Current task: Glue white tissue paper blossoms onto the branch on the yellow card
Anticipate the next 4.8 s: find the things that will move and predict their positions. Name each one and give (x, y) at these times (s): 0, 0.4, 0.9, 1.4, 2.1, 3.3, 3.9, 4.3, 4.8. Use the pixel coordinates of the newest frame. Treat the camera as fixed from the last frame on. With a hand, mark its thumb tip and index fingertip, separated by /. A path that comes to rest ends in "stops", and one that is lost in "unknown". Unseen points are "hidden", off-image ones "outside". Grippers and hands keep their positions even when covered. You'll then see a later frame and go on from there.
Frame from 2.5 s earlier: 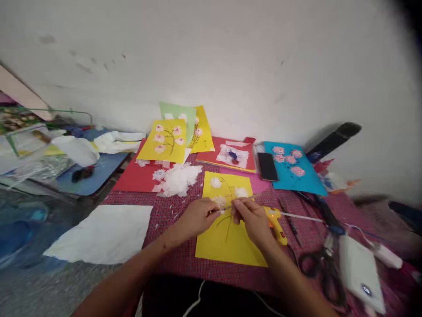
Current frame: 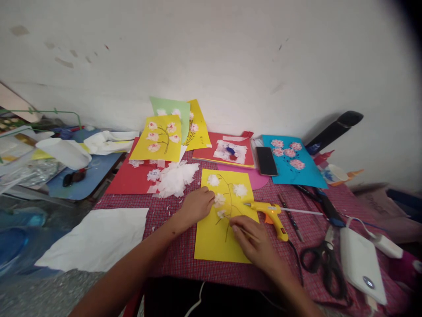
yellow hot glue gun: (270, 213) (270, 213) (270, 212) (287, 211) (263, 207) (254, 210) (249, 208) (244, 207) (229, 205)
thin metal tweezers: (241, 229) (227, 240) stops
left hand: (213, 199)/(211, 202) (213, 202)/(210, 205) (215, 200)/(212, 203) (215, 206)/(210, 210) (213, 211)/(216, 210) (212, 208)/(217, 206) (207, 206)/(210, 207) (207, 204)/(212, 203) (206, 203)/(214, 201)
right hand: (236, 229)/(228, 223) (244, 245)/(227, 232) (273, 225)/(276, 218) (285, 226)/(286, 220) (257, 218)/(257, 217) (247, 219)/(246, 220) (243, 216)/(242, 218) (240, 217)/(238, 216) (233, 213)/(229, 211)

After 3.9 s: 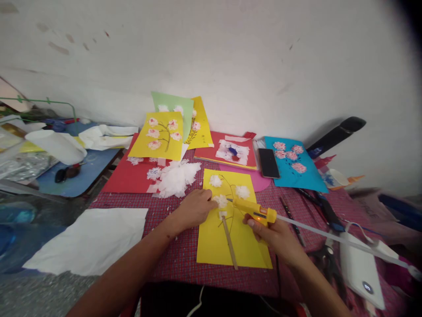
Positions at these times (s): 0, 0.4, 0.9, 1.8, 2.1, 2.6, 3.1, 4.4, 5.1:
yellow hot glue gun: (256, 212) (250, 211) (234, 208) (231, 202) (230, 201) (230, 202) (244, 201) hidden (280, 219)
left hand: (209, 208)/(211, 209) (209, 205)/(214, 205) (208, 204)/(216, 203) (208, 205)/(214, 203) (208, 205)/(213, 203) (208, 205)/(213, 203) (208, 205)/(213, 203) (226, 238)/(225, 238) (224, 228)/(223, 228)
right hand: (248, 220)/(246, 221) (244, 220)/(241, 219) (237, 216)/(232, 214) (235, 211)/(232, 212) (235, 211)/(234, 214) (235, 210)/(231, 209) (245, 213)/(245, 213) unknown

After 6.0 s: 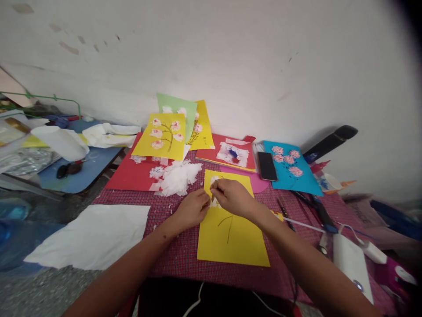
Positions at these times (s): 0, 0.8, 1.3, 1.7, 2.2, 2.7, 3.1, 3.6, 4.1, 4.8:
thin metal tweezers: (214, 190) (215, 191) (216, 190) (221, 190) (268, 235) (259, 239) (246, 224) (241, 221) (244, 220) (255, 233)
left hand: (207, 204)/(207, 208) (209, 207)/(214, 206) (208, 208)/(212, 207) (209, 209)/(212, 207) (209, 204)/(213, 201) (214, 204)/(214, 206) (215, 204)/(214, 206) (214, 205)/(212, 207) (208, 203)/(209, 205) (213, 217)/(214, 220)
right hand: (214, 190)/(214, 195) (213, 193)/(216, 197) (215, 191)/(218, 197) (221, 188)/(222, 195) (269, 237)/(267, 233) (259, 241)/(257, 241) (246, 229)/(241, 222) (238, 221)/(231, 216) (244, 225)/(239, 218) (257, 239)/(251, 234)

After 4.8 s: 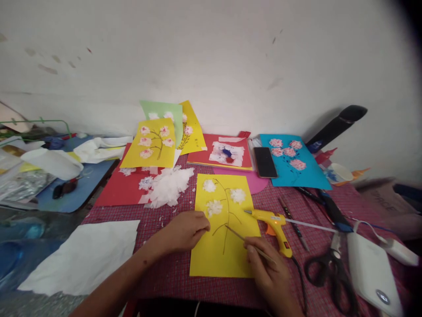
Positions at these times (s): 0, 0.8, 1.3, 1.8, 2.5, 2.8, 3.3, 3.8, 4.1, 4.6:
thin metal tweezers: (249, 244) (250, 243) (251, 244) (251, 243) (251, 241) (249, 242) (235, 242) (239, 246) (232, 239) (231, 239)
left hand: (205, 227)/(206, 231) (205, 207)/(218, 202) (204, 206)/(213, 205) (206, 205)/(215, 204) (202, 210)/(213, 209) (200, 207)/(204, 211) (201, 217)/(197, 217) (194, 232)/(205, 241) (201, 230)/(205, 233) (202, 222)/(207, 224)
right hand: (252, 250)/(246, 244) (253, 248)/(247, 242) (253, 248)/(247, 241) (253, 247)/(247, 241) (251, 246)/(246, 241) (251, 249)/(245, 243) (236, 250)/(228, 244) (239, 252)/(231, 246) (232, 242)/(223, 236) (232, 244)/(223, 238)

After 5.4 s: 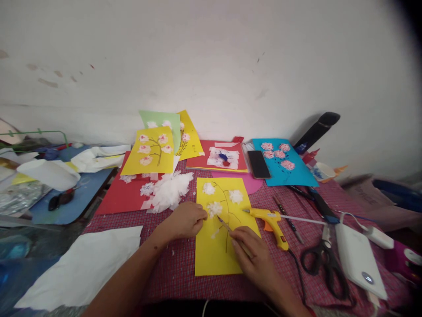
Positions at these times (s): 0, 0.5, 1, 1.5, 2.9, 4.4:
thin metal tweezers: (236, 238) (240, 249) (247, 257) stops
left hand: (201, 220)/(202, 224) (194, 210)/(193, 216) (215, 223)/(221, 206) (200, 230)/(192, 241) (171, 207)/(175, 203) (177, 193)/(177, 198)
right hand: (238, 242)/(230, 237) (247, 276)/(239, 260) (282, 248)/(278, 242) (285, 247)/(281, 241) (281, 250)/(279, 242) (272, 231)/(275, 226)

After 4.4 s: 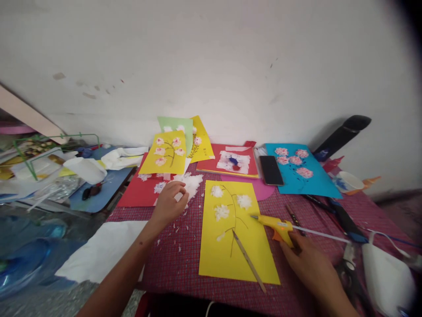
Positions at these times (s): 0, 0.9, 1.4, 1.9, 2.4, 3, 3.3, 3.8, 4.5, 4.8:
white tissue square: hidden (222, 233) (220, 240) (214, 238) stops
small white tissue piece: hidden hidden (223, 236) (228, 231) (233, 230) (232, 223) (232, 222) (231, 221) (222, 224) (224, 228)
left hand: (185, 193)/(185, 197) (217, 228)/(215, 232) (218, 237)/(217, 236) (207, 228)/(211, 224) (211, 216)/(220, 213) (213, 215)/(220, 214) (212, 216)/(217, 216) (213, 215)/(219, 215) (221, 226)/(226, 221) (221, 224)/(221, 225)
right hand: (281, 241)/(285, 236) (228, 230)/(227, 232) (225, 233)/(225, 238) (233, 231)/(232, 236) (239, 228)/(238, 235) (237, 223)/(236, 228) (236, 221)/(234, 225) (235, 221)/(234, 225) (228, 223)/(225, 227) (231, 227)/(228, 227)

